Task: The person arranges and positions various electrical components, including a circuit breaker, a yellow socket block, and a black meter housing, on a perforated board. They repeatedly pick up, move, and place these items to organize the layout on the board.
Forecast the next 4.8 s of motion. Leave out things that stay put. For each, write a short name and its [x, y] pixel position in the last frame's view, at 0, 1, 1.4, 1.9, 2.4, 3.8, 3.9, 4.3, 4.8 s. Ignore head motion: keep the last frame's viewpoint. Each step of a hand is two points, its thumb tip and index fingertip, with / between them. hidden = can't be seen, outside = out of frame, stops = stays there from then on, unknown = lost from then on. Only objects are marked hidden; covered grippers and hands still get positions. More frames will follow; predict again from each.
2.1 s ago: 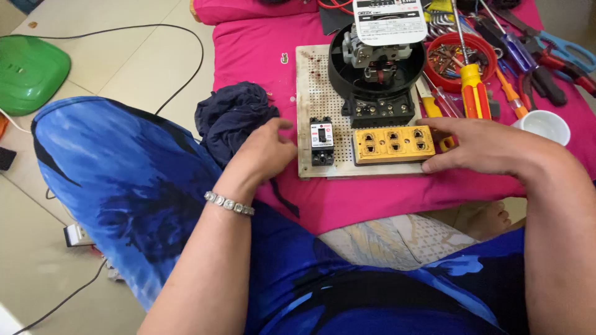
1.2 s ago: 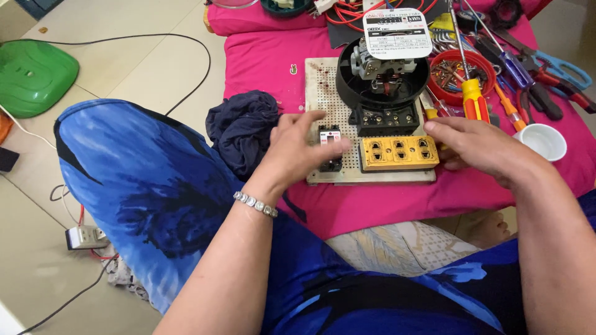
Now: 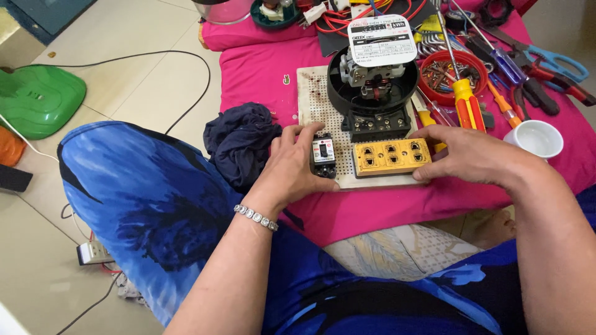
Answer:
left hand: [331, 191]/[321, 124] [314, 123]/[308, 121] [315, 124]/[311, 122] [315, 125]/[310, 123] [316, 127]/[310, 127] [313, 126]/[310, 124] [307, 123]/[305, 125] stops

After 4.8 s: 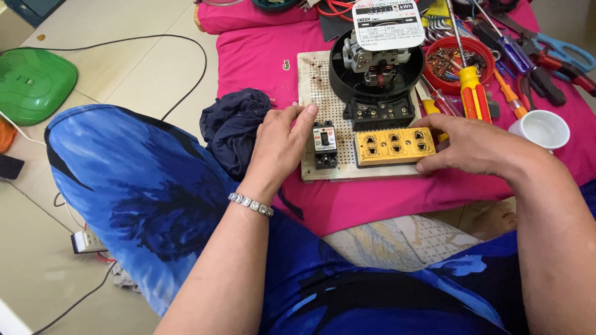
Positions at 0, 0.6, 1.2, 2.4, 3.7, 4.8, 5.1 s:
black electric meter with white faceplate: [377, 63] [377, 63] [377, 63] [376, 64] [368, 68] [367, 58] [365, 58]
left hand: [312, 109]/[305, 111] [295, 96]/[293, 109] [295, 80]/[296, 94] [302, 96]/[305, 98] [308, 88]/[305, 86] [313, 93]/[308, 77] [311, 92]/[307, 78]
right hand: [422, 171]/[419, 130] [418, 161]/[428, 121] [426, 98]/[446, 77] [421, 66]/[412, 69] [412, 67]/[416, 63] [402, 77]/[407, 58] [399, 79]/[405, 59]

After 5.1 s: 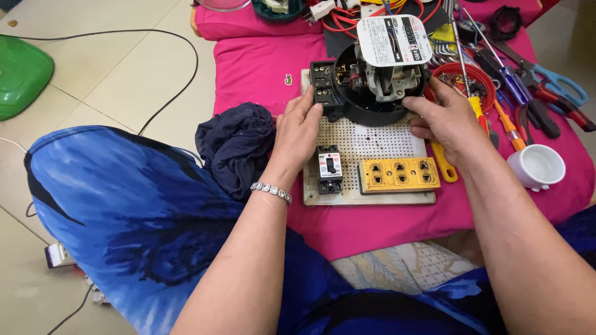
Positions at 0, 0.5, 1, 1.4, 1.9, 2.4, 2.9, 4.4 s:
left hand: [318, 108]/[312, 90] [319, 108]/[311, 88] [321, 110]/[314, 87] [320, 110]/[314, 87] [298, 112]/[299, 91] [308, 120]/[311, 94] [308, 118]/[310, 92] [351, 199]/[326, 144]
right hand: [410, 102]/[415, 80] [403, 101]/[424, 81] [408, 102]/[431, 80] [405, 101]/[430, 80] [403, 104]/[430, 81] [393, 115]/[406, 96] [396, 116]/[410, 96] [434, 157]/[431, 138]

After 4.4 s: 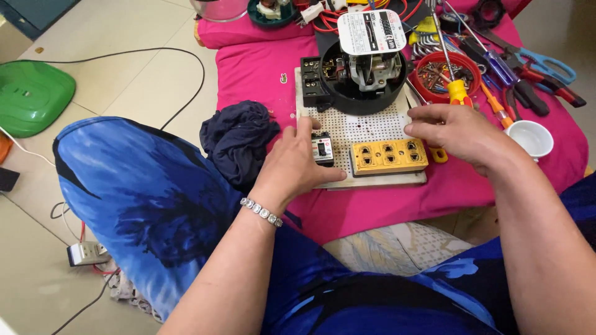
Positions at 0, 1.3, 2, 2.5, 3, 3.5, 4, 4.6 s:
black and white circuit breaker: [322, 150] [332, 124] [369, 120] [370, 120] [373, 123] [416, 114] [396, 117] [379, 119]
left hand: [340, 178]/[315, 129] [315, 140]/[315, 112] [346, 139]/[345, 111] [346, 137]/[345, 112] [347, 135]/[352, 112] [346, 132]/[353, 114] [345, 133]/[351, 115] [352, 141]/[354, 116]
right hand: [411, 133]/[411, 119] [407, 143]/[407, 129] [404, 123]/[401, 112] [400, 127]/[397, 117] [382, 134]/[386, 114] [425, 122]/[431, 104] [407, 98]/[421, 108] [389, 117]/[400, 110]

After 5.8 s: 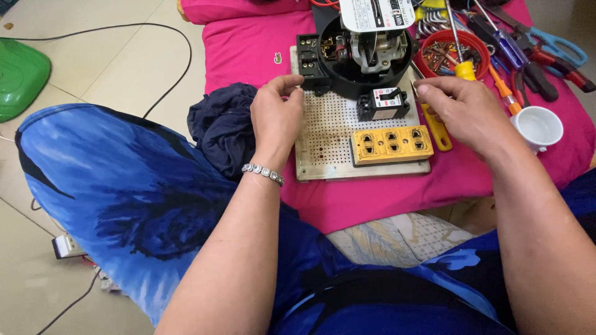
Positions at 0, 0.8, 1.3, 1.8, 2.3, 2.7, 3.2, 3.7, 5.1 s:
black and white circuit breaker: [384, 103] [410, 99] [427, 94] [382, 107] [384, 106] [354, 110] [320, 149] [322, 144] [327, 143]
left hand: [296, 94]/[300, 83] [340, 122]/[349, 104] [341, 120]/[349, 105] [313, 101]/[318, 88] [300, 102]/[304, 89] [346, 141]/[339, 81] [307, 164]/[310, 138] [314, 162]/[311, 136] [320, 163]/[317, 136]
right hand: [423, 93]/[424, 88] [426, 113]/[425, 82] [447, 110]/[447, 75] [400, 121]/[401, 91] [398, 122]/[404, 88] [373, 128]/[374, 94] [384, 128]/[382, 105] [397, 124]/[392, 102] [424, 134]/[423, 113]

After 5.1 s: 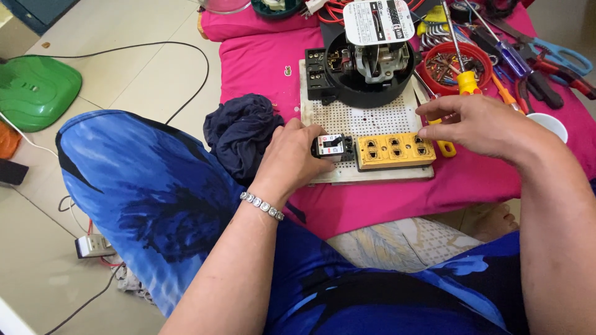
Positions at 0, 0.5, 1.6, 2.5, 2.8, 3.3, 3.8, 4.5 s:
black and white circuit breaker: [332, 147] [326, 134] [330, 129] stops
left hand: [326, 165]/[323, 140] [326, 154]/[315, 130] [330, 144]/[317, 123] [330, 148]/[316, 116] [328, 149]/[317, 115] [328, 150]/[318, 115] [330, 149]/[318, 115] [334, 144]/[318, 116]
right hand: [425, 136]/[424, 116] [408, 170]/[396, 131] [404, 176]/[391, 135] [403, 177]/[391, 134] [404, 175]/[392, 134] [404, 174]/[394, 133] [404, 174]/[394, 132] [398, 176]/[390, 134]

